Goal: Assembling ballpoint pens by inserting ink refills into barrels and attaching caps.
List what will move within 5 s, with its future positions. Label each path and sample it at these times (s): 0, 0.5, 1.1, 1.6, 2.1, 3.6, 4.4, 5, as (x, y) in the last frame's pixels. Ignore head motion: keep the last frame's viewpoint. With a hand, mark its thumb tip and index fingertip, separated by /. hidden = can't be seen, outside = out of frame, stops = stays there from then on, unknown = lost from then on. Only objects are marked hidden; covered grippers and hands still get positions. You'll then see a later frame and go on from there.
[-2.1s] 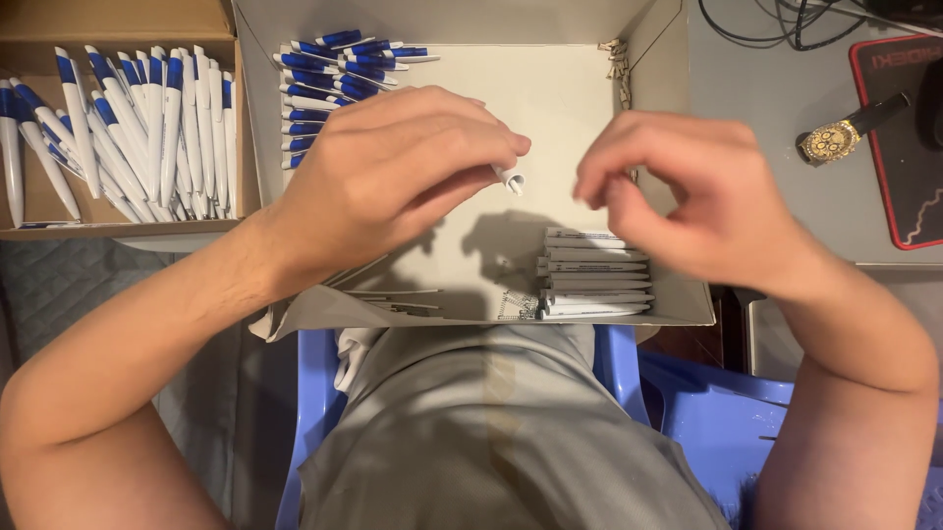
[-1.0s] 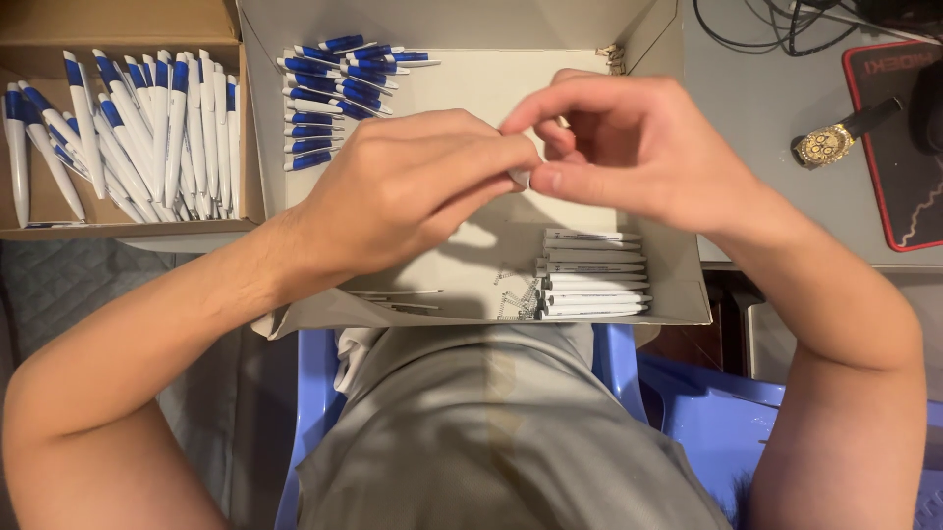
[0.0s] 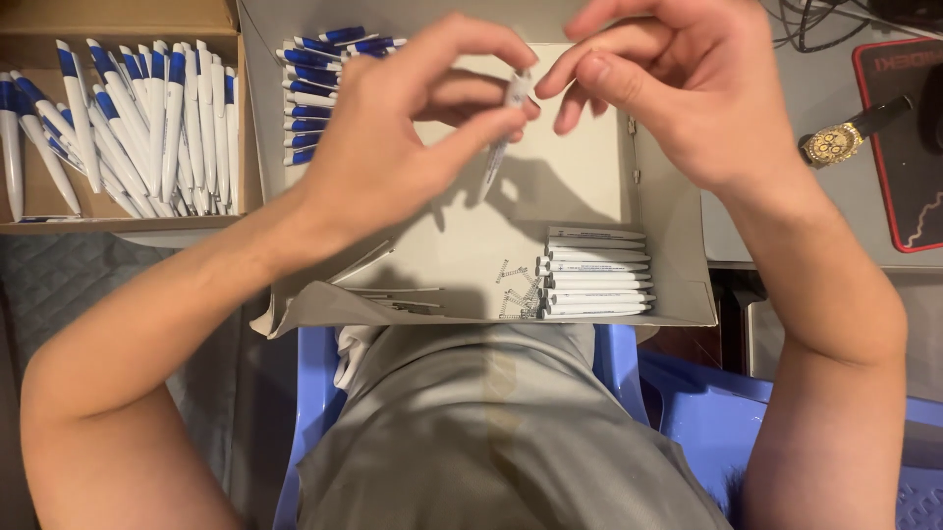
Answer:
white pen barrel: (501, 135) (519, 160) (520, 164) (516, 167) (514, 161) (556, 152) (585, 149) (562, 163)
small beige pen plunger: hidden (568, 84) (559, 108) (546, 111) hidden (551, 95) (535, 136) (525, 159)
blue pen cap with white clip: (301, 155) (301, 155) (301, 155) (301, 155) (301, 155) hidden (392, 141) (486, 162)
left hand: (527, 114)/(525, 68) (544, 154)/(527, 114) (542, 158)/(529, 128) (541, 155)/(523, 126) (531, 141)/(521, 114) (282, 137)/(302, 153) (387, 149)/(377, 134) (482, 168)/(488, 153)
right hand: (581, 64)/(579, 41) (569, 80)/(575, 69) (553, 96)/(563, 86) (539, 105)/(548, 99) (534, 114)/(530, 89) (547, 100)/(536, 92) (545, 140)/(529, 140) (519, 173)/(500, 116)

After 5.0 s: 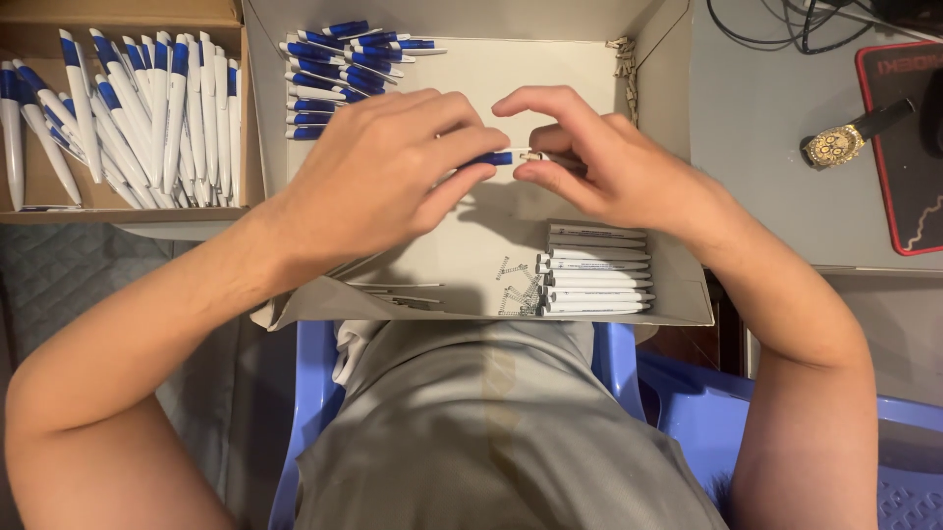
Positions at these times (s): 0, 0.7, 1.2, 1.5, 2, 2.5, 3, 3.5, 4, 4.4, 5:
white pen barrel: (567, 160) (564, 177) (549, 182) (543, 183) (537, 153) (517, 173) (509, 185) (511, 187) (513, 185) (511, 188) (515, 192)
blue pen cap with white clip: (492, 158) (507, 173) (492, 181) (484, 184) (442, 153) (440, 175) (437, 194) stops
left hand: (487, 164)/(493, 149) (495, 183)/(510, 173) (504, 189)/(506, 186) (509, 190)/(514, 189) (480, 158)/(480, 164) (447, 168)/(454, 173) (472, 208)/(477, 180) (475, 197)/(474, 191) (475, 198)/(471, 192) (476, 205)/(474, 186) (471, 195)/(468, 201)
right hand: (523, 170)/(506, 112) (531, 190)/(487, 92) (529, 196)/(482, 91) (523, 196)/(479, 98) (554, 179)/(524, 89) (576, 177)/(557, 170) (570, 175)/(560, 188) (573, 171)/(560, 207) (568, 182)/(549, 189) (561, 181)/(561, 215) (564, 195)/(543, 188)

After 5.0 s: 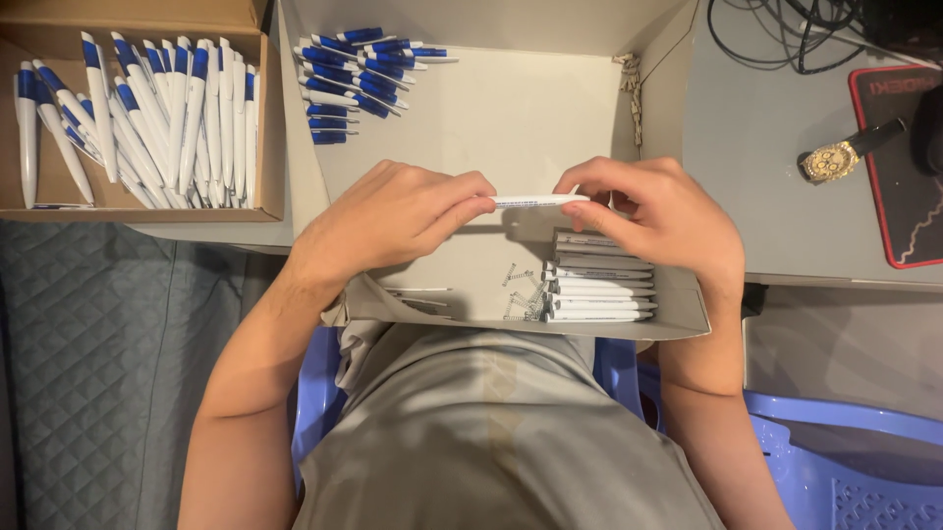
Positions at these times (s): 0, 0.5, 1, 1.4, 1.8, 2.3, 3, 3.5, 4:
left hand: (483, 203)/(479, 209) (490, 227)/(488, 197) (486, 209)/(486, 204) (483, 204)/(482, 211) (488, 227)/(486, 198) (488, 215)/(489, 205) (491, 233)/(489, 201) (493, 219)/(493, 206) (488, 215)/(494, 212)
right hand: (573, 206)/(552, 198) (576, 196)/(567, 222) (572, 215)/(557, 200) (569, 210)/(553, 211) (571, 204)/(563, 231) (569, 223)/(560, 213) (561, 210)/(567, 235) (557, 223)/(574, 234) (560, 219)/(553, 226)

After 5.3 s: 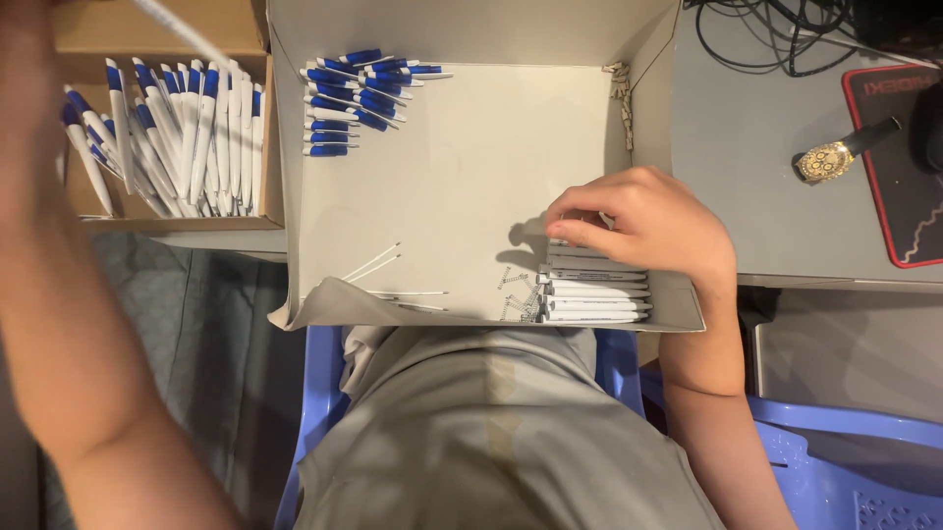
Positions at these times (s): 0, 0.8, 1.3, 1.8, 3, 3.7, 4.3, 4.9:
white pen barrel: (189, 34) (153, 98) (163, 141) hidden (182, 136) stops
blue pen cap with white clip: hidden hidden (151, 78) hidden (178, 80) stops
thin white ink refill: (370, 262) (370, 262) (370, 262) (370, 262) hidden hidden hidden (515, 237)
left hand: outside (176, 81)/(142, 36) (174, 93)/(158, 57) (303, 112)/(293, 116) (376, 247)/(373, 252) (478, 265)/(493, 264) (482, 264)/(485, 270) (505, 241)/(505, 222)
right hand: (554, 228)/(551, 228) (563, 217)/(553, 227) (573, 222)/(566, 236) (577, 223)/(566, 233) (571, 225)/(564, 231) (565, 221)/(557, 227) (568, 220)/(560, 227) (559, 221)/(558, 224)

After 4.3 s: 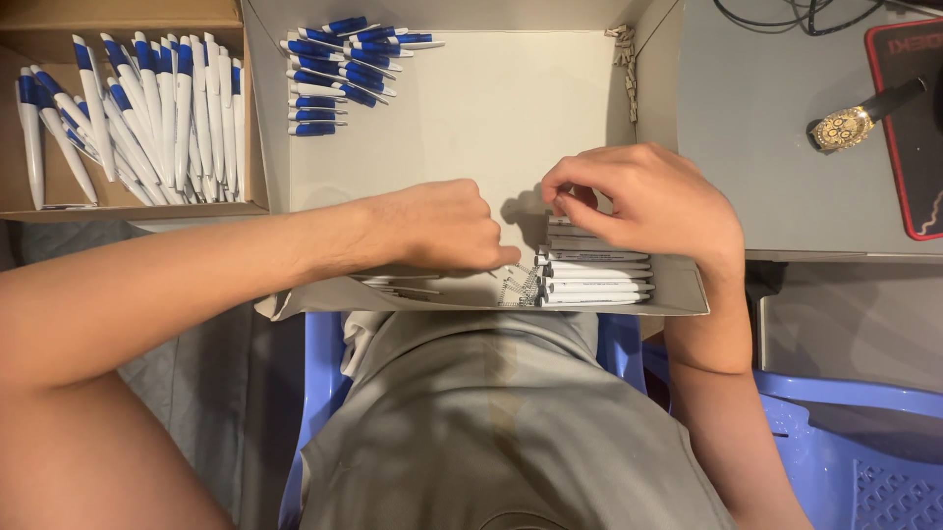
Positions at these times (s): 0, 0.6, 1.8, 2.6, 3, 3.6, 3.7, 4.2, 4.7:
thin white ink refill: hidden (506, 218) (543, 189) (503, 151) (503, 179) (512, 189) (514, 190) (530, 190) (492, 178)
small metal spring: hidden hidden (565, 188) (552, 172) (540, 177) (540, 184) (537, 187) (543, 187) (505, 175)
left hand: (477, 245)/(480, 251) (499, 222)/(499, 201) (543, 197)/(518, 192) (478, 160)/(493, 142) (484, 183)/(453, 182) (496, 193)/(466, 187) (497, 193)/(475, 189) (519, 189)/(525, 170) (475, 173)/(460, 174)
right hand: (563, 198)/(555, 206) (554, 199)/(553, 202) (559, 196)/(559, 204) (572, 179)/(571, 173) (562, 183)/(565, 180) (556, 187)/(558, 184) (556, 188)/(554, 186) (561, 189)/(551, 192) (580, 211)/(593, 221)

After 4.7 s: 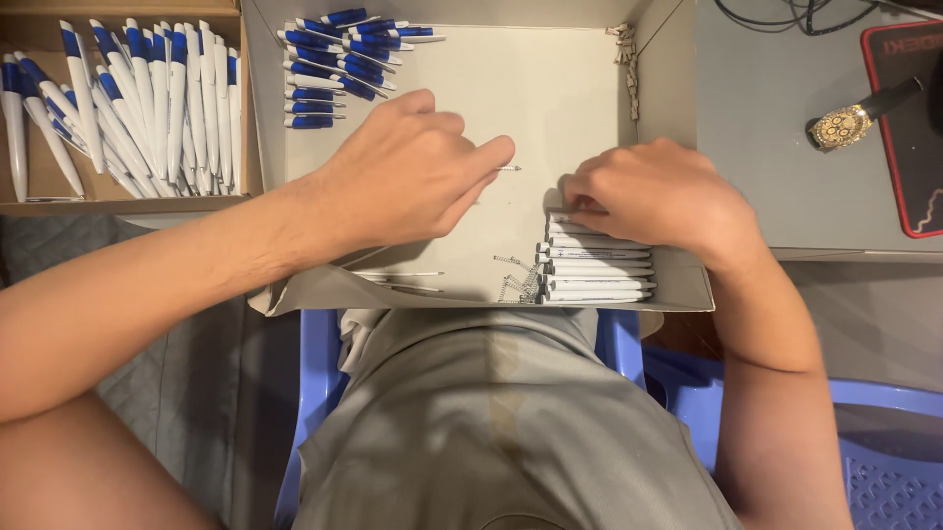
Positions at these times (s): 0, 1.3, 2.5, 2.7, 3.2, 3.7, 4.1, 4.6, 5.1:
thin white ink refill: (501, 168) (521, 179) hidden hidden hidden hidden hidden hidden hidden
white pen barrel: (592, 218) (542, 188) (544, 187) (543, 189) (530, 180) (515, 168) (500, 157) (485, 184) (483, 188)
left hand: (480, 165)/(465, 166) (492, 173)/(487, 177) (549, 135)/(560, 137) (538, 141)/(535, 152) (550, 188)/(529, 176) (539, 173)/(529, 170) (509, 155)/(502, 156) (497, 158)/(489, 162) (497, 163)/(493, 165)
right hand: (584, 205)/(597, 216) (552, 194)/(544, 180) (552, 194)/(557, 183) (553, 196)/(551, 179) (547, 202)/(561, 190) (568, 163)/(555, 166) (623, 66)/(630, 83) (651, 79)/(638, 100) (649, 66)/(639, 80)

